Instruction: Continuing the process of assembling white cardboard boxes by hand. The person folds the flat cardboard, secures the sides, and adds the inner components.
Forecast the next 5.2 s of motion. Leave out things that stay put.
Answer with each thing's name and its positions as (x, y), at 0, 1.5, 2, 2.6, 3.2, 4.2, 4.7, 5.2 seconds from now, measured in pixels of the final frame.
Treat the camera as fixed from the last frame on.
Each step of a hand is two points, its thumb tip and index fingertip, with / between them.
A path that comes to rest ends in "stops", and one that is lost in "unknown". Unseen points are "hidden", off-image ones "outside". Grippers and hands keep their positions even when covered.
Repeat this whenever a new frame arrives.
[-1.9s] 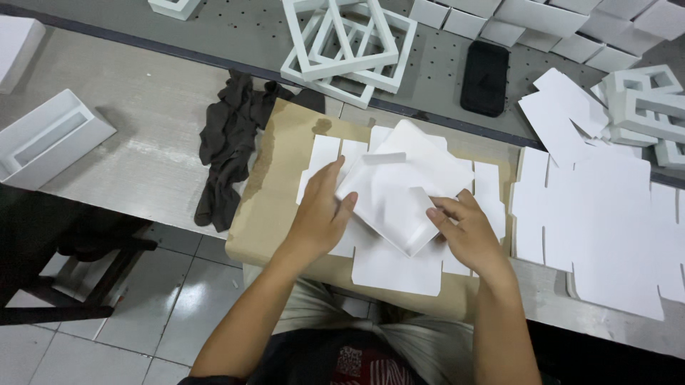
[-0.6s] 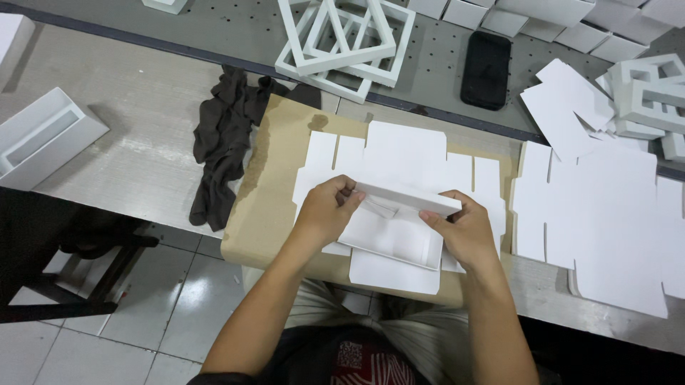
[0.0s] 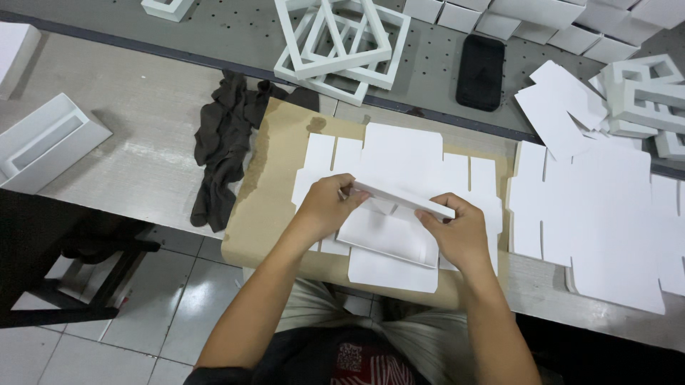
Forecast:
white cardboard box: (393, 222) (389, 235) (388, 239) (388, 240) (387, 235) (395, 232) (389, 236) (381, 228)
left hand: (360, 196)/(357, 192) (359, 213)/(368, 201) (372, 214)/(371, 210) (373, 218)/(377, 210) (362, 245)/(376, 182) (352, 220)/(352, 198) (363, 214)/(356, 210) (367, 213)/(354, 195)
right hand: (420, 217)/(423, 210) (428, 233)/(422, 213) (426, 240)/(411, 211) (418, 236)/(410, 214) (413, 253)/(416, 212) (423, 221)/(431, 207) (415, 219)/(407, 221) (390, 213)/(402, 226)

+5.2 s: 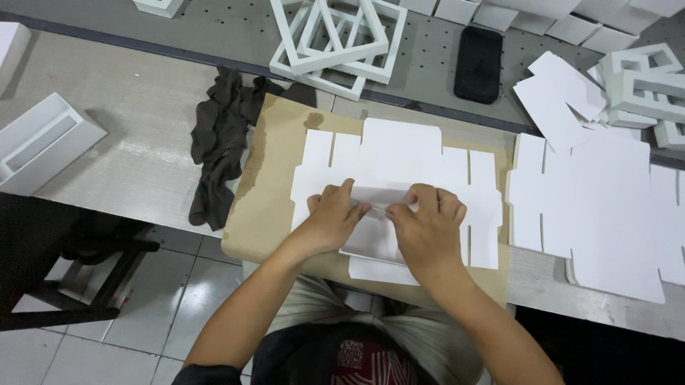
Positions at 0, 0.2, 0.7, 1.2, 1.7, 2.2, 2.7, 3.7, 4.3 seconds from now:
white cardboard box: (381, 222) (379, 222) (381, 218) (397, 223) (395, 220) (394, 233) (391, 239) (396, 241) (404, 230)
left hand: (366, 208)/(352, 190) (365, 209)/(354, 193) (364, 212)/(357, 200) (364, 202)/(360, 191) (365, 202)/(364, 188) (359, 214)/(369, 204) (362, 247)/(365, 220) (351, 213)/(359, 220) (375, 212)/(377, 207)
right hand: (390, 207)/(402, 220) (389, 208)/(398, 221) (390, 217)/(393, 227) (423, 208)/(450, 176) (423, 212)/(430, 202) (419, 217)/(425, 217) (430, 245)/(422, 239) (440, 223)/(425, 216) (437, 218)/(437, 179)

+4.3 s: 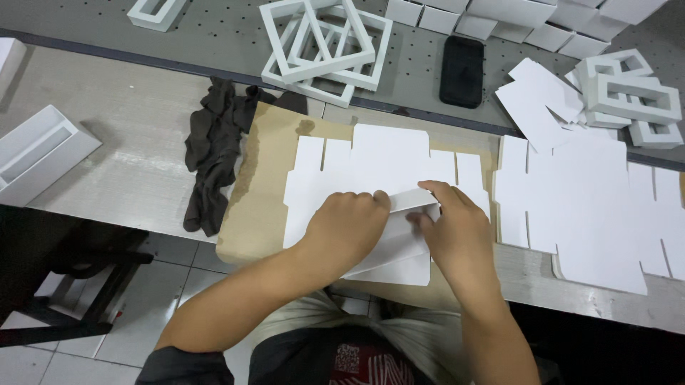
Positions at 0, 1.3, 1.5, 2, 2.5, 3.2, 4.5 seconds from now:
white cardboard box: (394, 230) (377, 222) (379, 228) (385, 236) (384, 241) (378, 245) (382, 214)
left hand: (366, 214)/(367, 209) (330, 194)/(333, 195) (359, 203)/(356, 194) (357, 203)/(358, 207) (364, 199)/(364, 202) (359, 201)/(364, 201) (359, 198)/(352, 168)
right hand: (425, 218)/(423, 181) (389, 222)/(412, 182) (398, 219)/(385, 194) (414, 217)/(402, 189) (411, 220)/(400, 192) (406, 228)/(395, 199) (415, 256)/(417, 186)

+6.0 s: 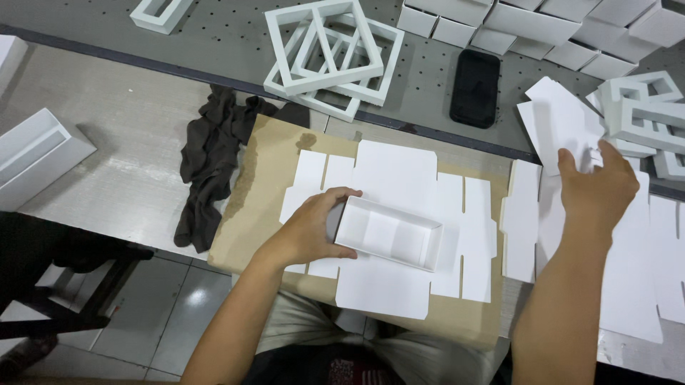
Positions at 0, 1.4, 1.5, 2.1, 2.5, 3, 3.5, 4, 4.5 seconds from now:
white card insert: (569, 130) (393, 237) (393, 236) (392, 237) (396, 239) stops
white foam insert with slot: (655, 124) (655, 124) (655, 124) (655, 124) (655, 124) (655, 124) (655, 124) (662, 126) (653, 97)
right hand: (562, 153)/(596, 145) (403, 262)/(399, 235) (402, 261)/(398, 234) (394, 260)/(399, 235) (414, 247)/(427, 244) (419, 242)/(432, 255) (457, 228)/(446, 217) (613, 136)/(628, 121) (621, 131)/(641, 124)

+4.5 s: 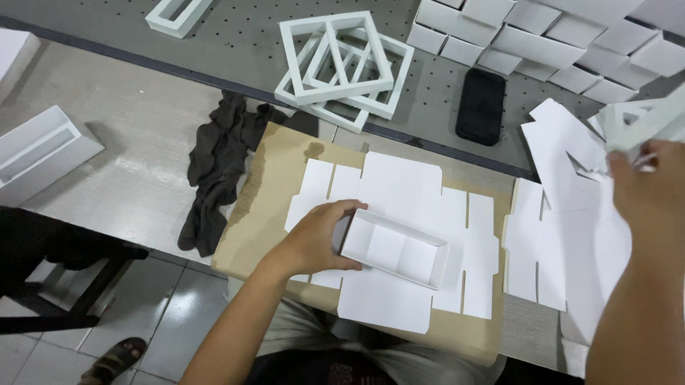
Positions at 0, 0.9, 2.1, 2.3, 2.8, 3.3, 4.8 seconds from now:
white cardboard box: (395, 249) (396, 254) (396, 248) (395, 247) (392, 246) (396, 247) (412, 269)
white foam insert with slot: (655, 123) (395, 250) (395, 253) (393, 253) (387, 254) (393, 255) (413, 294)
left hand: (358, 272)/(364, 209) (361, 273)/(364, 209) (358, 237)/(365, 202) (359, 235)/(368, 209) (362, 220)/(369, 213) (361, 222)/(365, 214) (386, 263)/(395, 229)
right hand: (623, 154)/(642, 148) (432, 285)/(431, 240) (430, 279)/(429, 235) (422, 277)/(412, 238) (421, 276)/(412, 244) (435, 276)/(439, 237) (433, 237)/(427, 201)

